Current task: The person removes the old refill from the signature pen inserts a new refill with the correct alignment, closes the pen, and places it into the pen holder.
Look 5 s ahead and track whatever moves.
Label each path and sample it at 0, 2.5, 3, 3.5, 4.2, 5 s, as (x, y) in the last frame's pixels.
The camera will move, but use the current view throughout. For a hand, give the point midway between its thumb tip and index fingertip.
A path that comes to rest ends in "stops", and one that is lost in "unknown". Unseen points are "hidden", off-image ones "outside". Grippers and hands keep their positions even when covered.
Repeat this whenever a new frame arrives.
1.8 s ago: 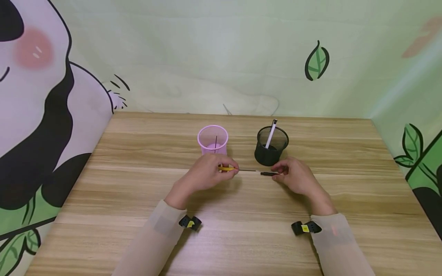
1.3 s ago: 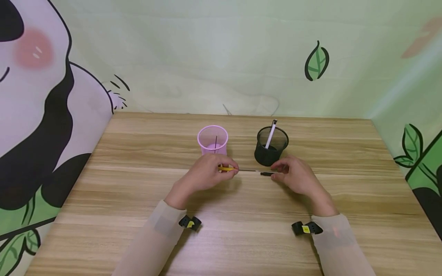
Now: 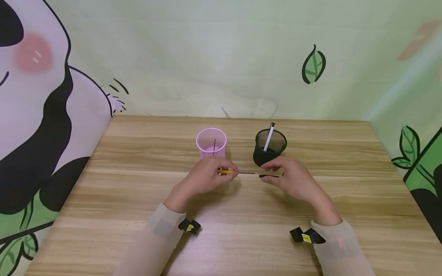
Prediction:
yellow pen barrel: (225, 172) (223, 170) (219, 166) (215, 164) (218, 166) (219, 166)
left hand: (234, 171) (232, 170) (228, 167) (224, 164) (227, 166) (227, 167)

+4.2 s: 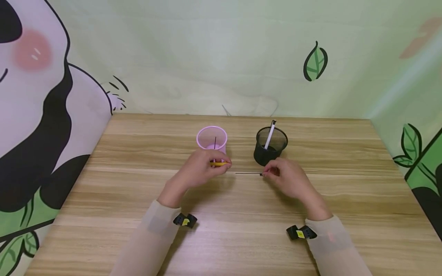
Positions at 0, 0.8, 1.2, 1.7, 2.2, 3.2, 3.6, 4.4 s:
yellow pen barrel: (218, 164) (219, 165) (219, 165) (220, 164) (220, 165) (222, 172) (222, 174) (224, 177)
left hand: (227, 164) (228, 165) (228, 165) (228, 165) (229, 165) (230, 171) (228, 173) (230, 177)
right hand: (258, 172) (255, 175) (255, 176) (255, 176) (256, 176) (249, 164) (240, 155) (217, 139)

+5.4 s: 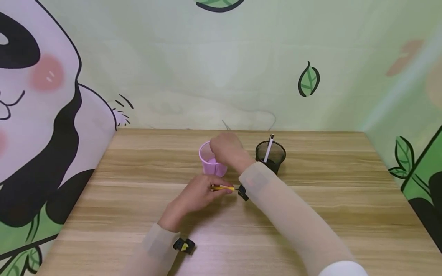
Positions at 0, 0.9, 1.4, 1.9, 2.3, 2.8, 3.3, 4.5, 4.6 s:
yellow pen barrel: (222, 188) (222, 188) (222, 186) (223, 185) (222, 184) (221, 182) (222, 180) (228, 177) (228, 177)
thin pen refill: (215, 166) (214, 167) (213, 156) (215, 152) (223, 148) (230, 146) (248, 148) (265, 171) (266, 172)
left hand: (228, 187) (228, 187) (229, 186) (229, 185) (229, 184) (227, 182) (228, 179) (234, 176) (234, 176)
right hand: (217, 153) (215, 153) (214, 146) (217, 141) (225, 138) (234, 140) (245, 149) (251, 169) (251, 169)

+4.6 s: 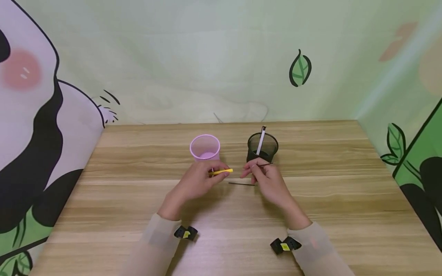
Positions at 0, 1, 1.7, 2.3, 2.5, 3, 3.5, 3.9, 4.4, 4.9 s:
thin pen refill: (258, 166) (256, 167) (254, 165) (253, 169) (252, 169) (249, 169) (246, 171) (242, 173) stops
right hand: (244, 163) (241, 166) (245, 163) (242, 167) (240, 168) (240, 168) (240, 168) (239, 173) stops

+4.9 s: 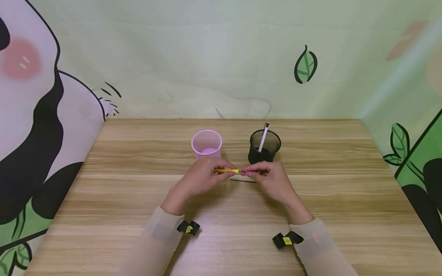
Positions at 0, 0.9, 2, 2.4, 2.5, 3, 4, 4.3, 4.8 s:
right hand: (241, 170) (239, 171) (244, 165) (247, 164) (248, 164) (252, 163) (256, 167) (257, 169) (259, 172)

